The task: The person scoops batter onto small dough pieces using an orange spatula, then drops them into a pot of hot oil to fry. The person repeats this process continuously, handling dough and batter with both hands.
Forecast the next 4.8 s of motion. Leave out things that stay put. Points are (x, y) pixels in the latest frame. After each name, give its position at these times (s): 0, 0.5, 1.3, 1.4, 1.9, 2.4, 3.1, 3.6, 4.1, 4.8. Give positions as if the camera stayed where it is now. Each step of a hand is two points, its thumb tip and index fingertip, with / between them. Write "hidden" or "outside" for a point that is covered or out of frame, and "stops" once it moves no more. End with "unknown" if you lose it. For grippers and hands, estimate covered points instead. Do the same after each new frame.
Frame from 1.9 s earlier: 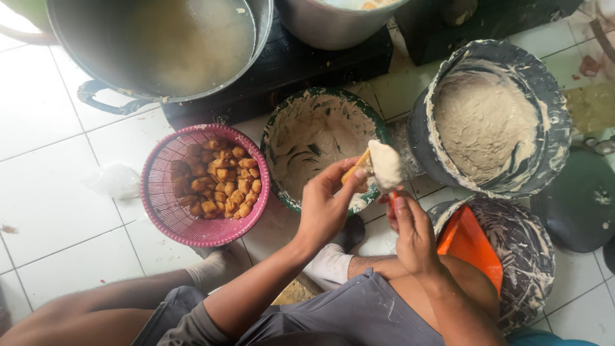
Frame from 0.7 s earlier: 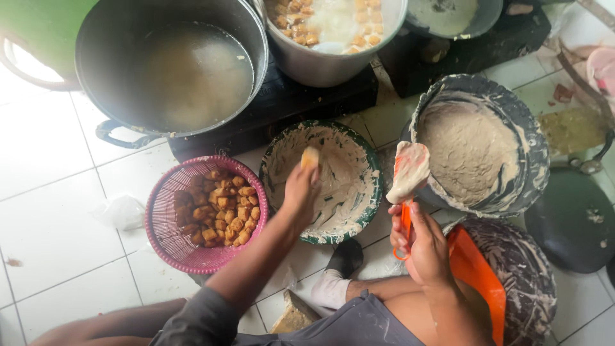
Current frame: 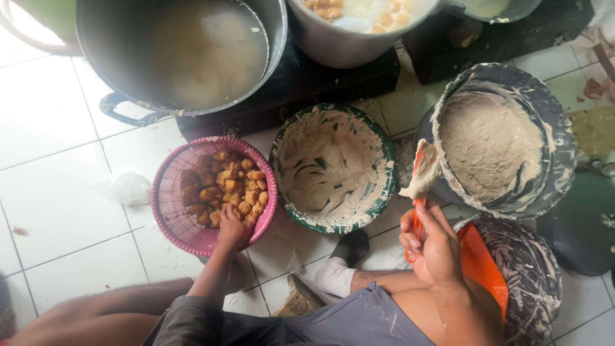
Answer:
orange spatula: (421, 187) (423, 185) (390, 206) (391, 207) (405, 199) (405, 196) (411, 208) (400, 210) (376, 212) (416, 189)
small golden dough piece: hidden hidden (370, 235) (374, 237) (372, 237) (368, 224) (385, 216) (356, 196) (349, 190) (345, 59)
left hand: (256, 213)/(229, 195) (255, 217)/(244, 215) (365, 241)/(362, 221) (367, 249)/(368, 238) (366, 237)/(372, 233) (361, 219)/(362, 228) (379, 235)/(386, 208) (368, 211)/(365, 189) (344, 191)/(355, 174) (325, 96)/(319, 86)
right hand: (424, 206)/(414, 204) (428, 201)/(414, 205) (379, 254)/(376, 237) (381, 251)/(379, 239) (386, 236)/(382, 230) (385, 231)/(384, 231) (416, 231)/(413, 223) (412, 233)/(421, 220) (396, 239)/(400, 226) (423, 217)/(404, 222)

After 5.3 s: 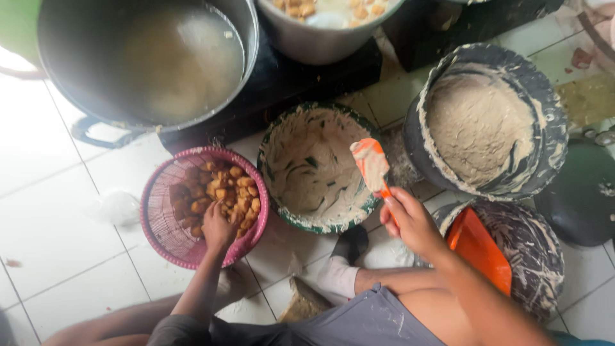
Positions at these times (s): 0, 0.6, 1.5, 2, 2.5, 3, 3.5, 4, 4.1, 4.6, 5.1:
orange spatula: (378, 178) (329, 166) (336, 182) (390, 185) (392, 192) (367, 211) (386, 202) (377, 203) (361, 218) (385, 198) (410, 188)
small golden dough piece: hidden hidden (270, 205) (361, 219) (357, 234) (346, 213) (347, 205) (310, 184) (313, 177) (314, 196) hidden
left hand: (238, 208)/(224, 198) (224, 225)/(213, 219) (269, 202)/(265, 201) (361, 220)/(347, 211) (352, 224)/(361, 225) (339, 210)/(327, 175) (351, 229)/(333, 178) (310, 190)/(308, 175) (305, 184)/(315, 171) (320, 212)/(316, 197) (296, 74)/(244, 52)
right hand: (389, 202)/(377, 200) (328, 174)/(330, 167) (343, 203)/(341, 205) (371, 226)/(375, 220) (377, 229)/(377, 223) (382, 231)/(371, 222) (394, 223)/(402, 210) (393, 225)/(397, 214) (379, 234)/(383, 223) (403, 214)/(383, 229) (425, 204)/(404, 219)

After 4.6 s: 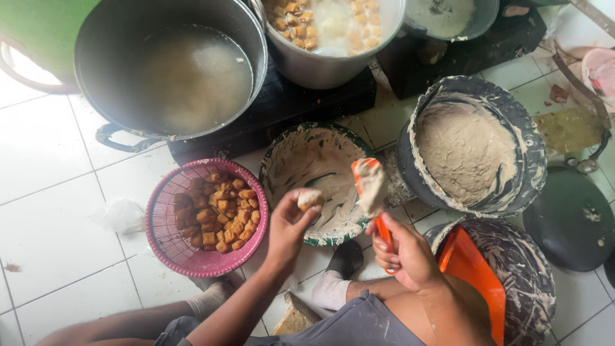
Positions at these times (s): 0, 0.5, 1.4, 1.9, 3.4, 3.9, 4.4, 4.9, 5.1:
orange spatula: (374, 202) (396, 192) (378, 188) (373, 200) (382, 207) (362, 215) (365, 211) (371, 204) (341, 227)
small golden dough piece: hidden hidden hidden (344, 224) (357, 250) (335, 211) (337, 218) (303, 199) (305, 200)
left hand: (315, 215)/(312, 201) (298, 92)/(254, 73) (220, 238)/(214, 226) (341, 227)/(338, 215) (348, 242)/(354, 245) (335, 213)/(337, 212) (339, 230)/(336, 191) (311, 205)/(300, 189) (301, 206)/(304, 193)
right hand: (390, 216)/(372, 231) (409, 208)/(391, 221) (390, 204)/(373, 217) (357, 236)/(360, 229) (371, 241)/(367, 244) (374, 231)/(354, 240) (376, 228)/(376, 221) (383, 224)/(387, 217) (361, 240)/(364, 231)

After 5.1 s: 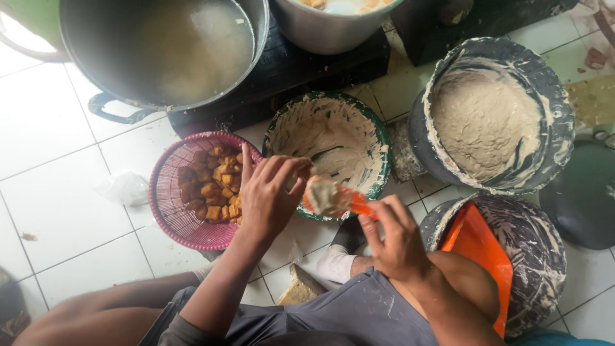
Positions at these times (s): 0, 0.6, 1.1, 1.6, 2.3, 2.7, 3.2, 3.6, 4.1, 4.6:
orange spatula: (344, 200) (378, 170) (398, 175) (328, 181) (363, 175) (375, 170) (389, 180) (395, 189) (398, 182) (374, 195)
small golden dough piece: (307, 171) (306, 135) hidden hidden hidden hidden hidden hidden hidden hidden
small golden dough piece: hidden hidden hidden hidden hidden (241, 177) (370, 204) (356, 216) (360, 229) (342, 193)
left hand: (303, 178)/(305, 163) (314, 144)/(316, 139) (246, 181)/(230, 169) (243, 218)/(231, 211) (202, 202)/(191, 197) (236, 175)/(239, 170) (350, 205)/(350, 203) (346, 212)/(343, 206) (351, 230)/(353, 222) (338, 183)/(338, 181)
right hand: (365, 213)/(369, 204) (392, 196)/(377, 201) (407, 192)/(387, 195) (342, 186)/(341, 185) (376, 193)/(370, 193) (372, 199)/(371, 201) (370, 217)/(376, 202) (370, 235)/(380, 212) (377, 215)/(376, 210) (392, 208)/(370, 218)

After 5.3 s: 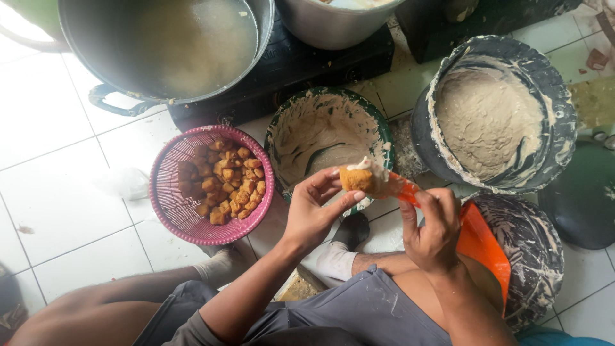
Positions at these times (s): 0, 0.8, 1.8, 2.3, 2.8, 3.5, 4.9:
orange spatula: (395, 186) (410, 164) (313, 174) (282, 170) (348, 147) (408, 142) (387, 160)
small golden dough piece: hidden hidden hidden hidden hidden (377, 186) (351, 156)
left hand: (361, 198)/(357, 172) (311, 59)/(305, 46) (278, 194)/(262, 175) (274, 193)/(263, 174) (221, 215)/(217, 212) (371, 193)/(377, 186) (360, 170)/(361, 140)
right hand: (402, 200)/(411, 192) (421, 185)/(417, 183) (319, 186)/(321, 188) (286, 182)/(280, 178) (349, 171)/(347, 163) (383, 178)/(390, 172) (406, 178)/(405, 172)

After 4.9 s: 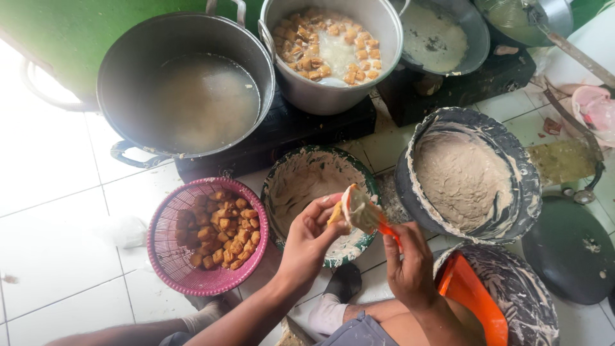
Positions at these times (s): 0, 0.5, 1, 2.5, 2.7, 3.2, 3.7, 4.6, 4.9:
orange spatula: (371, 217) (364, 237) (401, 208) (407, 195) (387, 204) (374, 211) (369, 218) (366, 216) (363, 222)
small golden dough piece: (337, 213) (315, 219) (311, 153) hidden hidden hidden hidden hidden hidden
small golden dough piece: hidden hidden hidden hidden (259, 218) (348, 254) (350, 251) (347, 223) (342, 228)
left hand: (345, 226)/(346, 199) (328, 225)/(331, 207) (319, 159)/(319, 157) (227, 242)/(221, 244) (260, 216)/(258, 212) (345, 259)/(344, 253) (344, 260)/(342, 261) (344, 230)/(346, 227) (335, 234)/(348, 230)
right hand: (388, 234)/(387, 228) (386, 251)/(396, 245) (393, 242)/(385, 239) (401, 221)/(392, 223) (375, 235)/(374, 236) (356, 254)/(359, 248) (353, 260)/(359, 250) (377, 245)/(358, 247) (375, 246)/(368, 243)

